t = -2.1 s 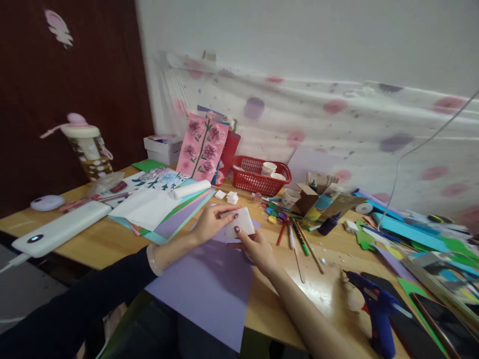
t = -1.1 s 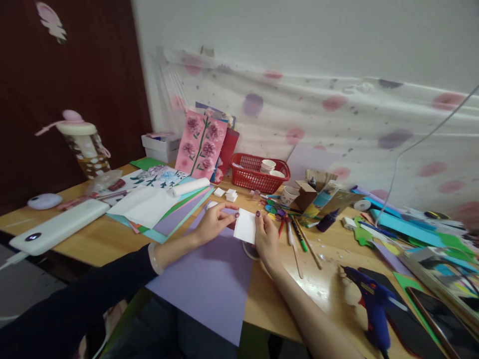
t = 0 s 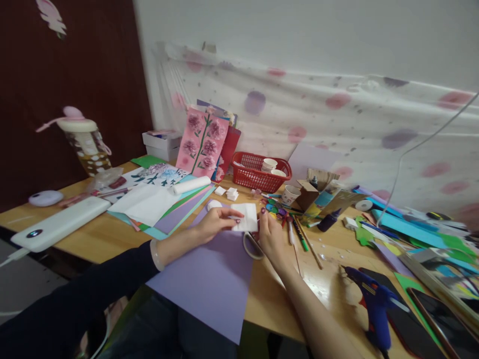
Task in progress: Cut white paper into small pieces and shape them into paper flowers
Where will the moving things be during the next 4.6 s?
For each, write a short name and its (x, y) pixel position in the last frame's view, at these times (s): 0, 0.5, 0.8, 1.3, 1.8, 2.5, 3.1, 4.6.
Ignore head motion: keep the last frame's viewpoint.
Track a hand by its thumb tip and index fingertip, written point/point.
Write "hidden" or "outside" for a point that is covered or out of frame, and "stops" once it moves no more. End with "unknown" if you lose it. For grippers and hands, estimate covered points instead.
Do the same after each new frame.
small folded white paper: (245, 217) (226, 187) (223, 184) (227, 190) (228, 191) (230, 191) (230, 192) (236, 196)
scissors with pale gray handles: (251, 242) (248, 234) (252, 230) (268, 206) (258, 217) (258, 216) (258, 215) (252, 216)
left hand: (239, 224)/(242, 216) (219, 195)/(219, 184) (217, 192)/(218, 183) (220, 196)/(222, 184) (220, 197)/(224, 187) (221, 198)/(224, 187) (222, 199)/(225, 186) (230, 207)/(229, 197)
right hand: (260, 211)/(256, 226) (256, 240)/(256, 236) (262, 237)/(264, 239) (298, 206)/(254, 213) (299, 208)/(245, 220) (299, 208)/(249, 217) (299, 207)/(246, 213) (262, 211)/(244, 221)

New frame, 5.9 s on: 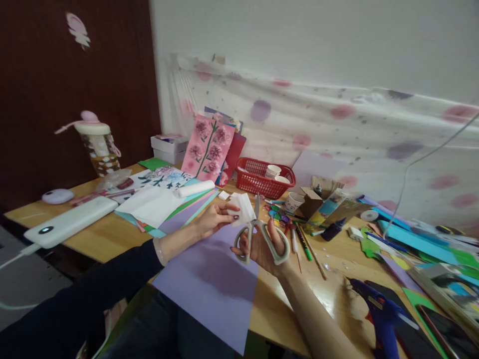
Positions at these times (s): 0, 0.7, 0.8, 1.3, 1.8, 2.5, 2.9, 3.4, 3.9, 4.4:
small folded white paper: (242, 208) (242, 207) (242, 207) (243, 211) (242, 212) (237, 210) (241, 215) (242, 226) stops
scissors with pale gray handles: (256, 226) (255, 226) (255, 226) (256, 228) (254, 228) (244, 240) (247, 243) (252, 250) stops
left hand: (237, 219)/(237, 210) (236, 218)/(237, 208) (236, 217)/(237, 208) (239, 223)/(239, 213) (238, 221)/(238, 211) (229, 215)/(236, 203) (235, 216)/(236, 209) (241, 227)/(239, 205) (235, 226)/(240, 222) (237, 224)/(240, 212)
right hand: (270, 216)/(252, 243) (263, 219)/(249, 245) (263, 220)/(249, 246) (264, 220)/(249, 245) (254, 221)/(247, 233) (250, 245)/(251, 243) (249, 238)/(253, 240) (244, 230)/(242, 227) stops

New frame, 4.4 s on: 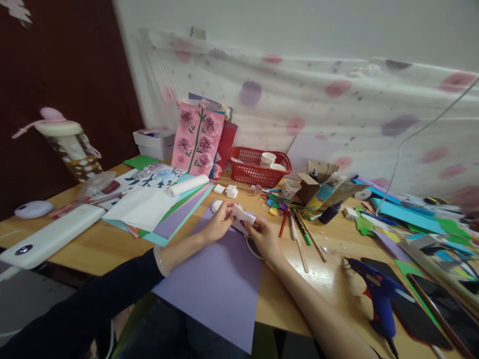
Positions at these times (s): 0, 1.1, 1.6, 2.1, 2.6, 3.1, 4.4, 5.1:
small folded white paper: (242, 218) (238, 221) (238, 222) (236, 223) (239, 222) (237, 220) (214, 187) (224, 196)
scissors with pale gray handles: (251, 244) (251, 244) (251, 244) (251, 244) (251, 244) (251, 244) (262, 219) (257, 223)
left hand: (235, 219)/(237, 206) (232, 217)/(234, 212) (231, 218)/(234, 213) (229, 218)/(228, 212) (235, 218)/(232, 212) (234, 215)/(231, 207) (209, 191)/(214, 187) (220, 201)/(225, 198)
right hand: (243, 224)/(240, 224) (250, 224)/(244, 219) (251, 226)/(249, 227) (250, 229)/(248, 233) (252, 228)/(247, 233) (241, 224)/(243, 223) (261, 221)/(267, 223) (288, 209)/(245, 229)

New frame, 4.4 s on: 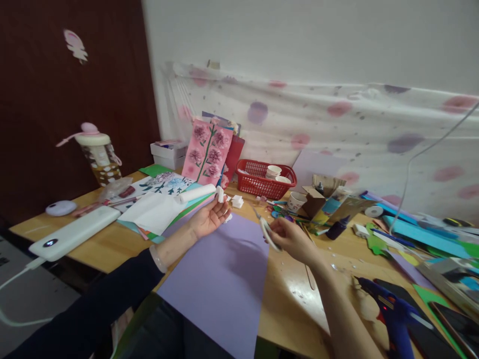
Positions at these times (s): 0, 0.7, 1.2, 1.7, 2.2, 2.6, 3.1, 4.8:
small folded white paper: (221, 195) (229, 205) (231, 206) (236, 210) (238, 211) stops
scissors with pale gray handles: (266, 228) (260, 230) (259, 231) (258, 234) (253, 232) stops
left hand: (216, 199)/(221, 195) (226, 209)/(230, 207) (227, 210)/(232, 207) (234, 212)/(237, 210) (238, 215)/(240, 216) (236, 214)/(238, 213) (236, 215)/(237, 213) (239, 217)/(242, 210)
right hand: (265, 231)/(271, 233) (291, 218)/(249, 235) (290, 219)/(246, 236) (285, 220)/(242, 238) (260, 228)/(245, 240) (252, 228)/(241, 240) (256, 228)/(239, 240) (254, 224)/(242, 238)

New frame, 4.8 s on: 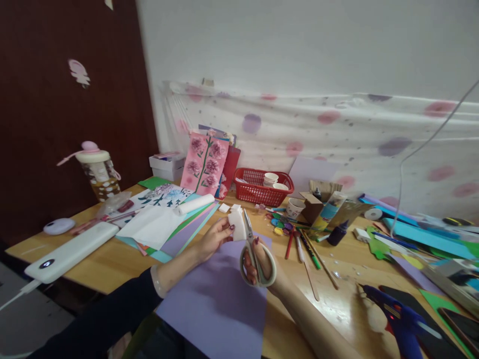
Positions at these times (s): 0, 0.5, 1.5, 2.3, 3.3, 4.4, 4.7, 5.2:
small folded white paper: (237, 223) (227, 212) (236, 223) (247, 236) (242, 248) (246, 240) (246, 242) (246, 244)
scissors with pale gray handles: (252, 245) (245, 252) hidden (246, 273) stops
left hand: (237, 228)/(241, 220) (226, 215)/(225, 211) (233, 228)/(236, 224) (256, 244)/(249, 224) (245, 233)/(247, 224) (246, 239)/(246, 231) (245, 240)/(245, 234) (240, 242)/(245, 243)
right hand: (253, 234)/(242, 249) (250, 257)/(247, 252) unknown

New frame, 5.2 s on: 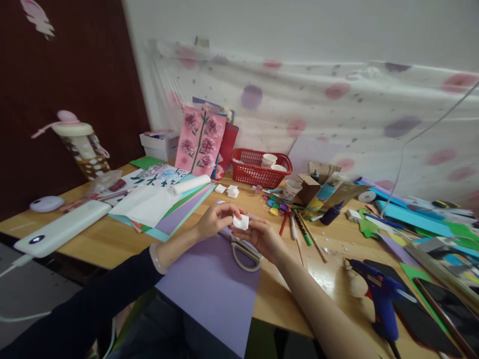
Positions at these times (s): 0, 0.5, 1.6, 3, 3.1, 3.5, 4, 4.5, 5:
small folded white paper: (241, 221) (241, 219) (225, 194) (223, 191) (223, 191) (224, 191) (232, 196) stops
scissors with pale gray handles: (240, 247) (240, 247) (239, 244) (251, 218) (252, 217) (249, 218) stops
left hand: (235, 219)/(240, 220) (234, 215)/(241, 214) (222, 198)/(223, 198) (221, 196)/(222, 199) (221, 197)/(223, 199) (222, 197)/(223, 200) (226, 201)/(226, 200) (231, 207)/(231, 205) (230, 206)/(229, 203)
right hand: (246, 223)/(239, 217) (241, 224)/(236, 217) (243, 244)/(245, 239) (272, 211)/(238, 236) (271, 210)/(237, 236) (267, 211)/(238, 238) (271, 208)/(237, 232) (257, 212)/(238, 230) (248, 215)/(239, 234)

